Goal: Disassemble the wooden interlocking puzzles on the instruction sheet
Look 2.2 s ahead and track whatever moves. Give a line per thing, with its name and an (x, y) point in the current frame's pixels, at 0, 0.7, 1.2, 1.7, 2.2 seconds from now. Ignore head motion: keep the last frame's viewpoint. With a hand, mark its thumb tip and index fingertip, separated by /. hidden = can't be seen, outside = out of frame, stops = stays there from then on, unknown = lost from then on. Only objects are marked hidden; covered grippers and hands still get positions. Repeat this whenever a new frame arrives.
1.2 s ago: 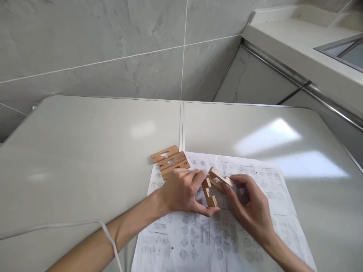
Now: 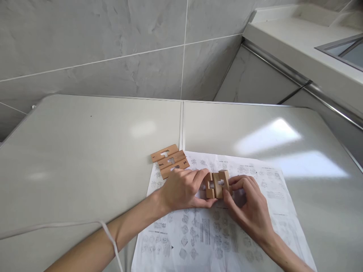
left hand: (216, 199)/(207, 176) (217, 197)/(215, 178) (204, 196)/(218, 189) (199, 189)/(212, 189) (197, 184)/(205, 186)
right hand: (226, 188)/(234, 196) (221, 191)/(223, 197) (221, 194)/(218, 201) stops

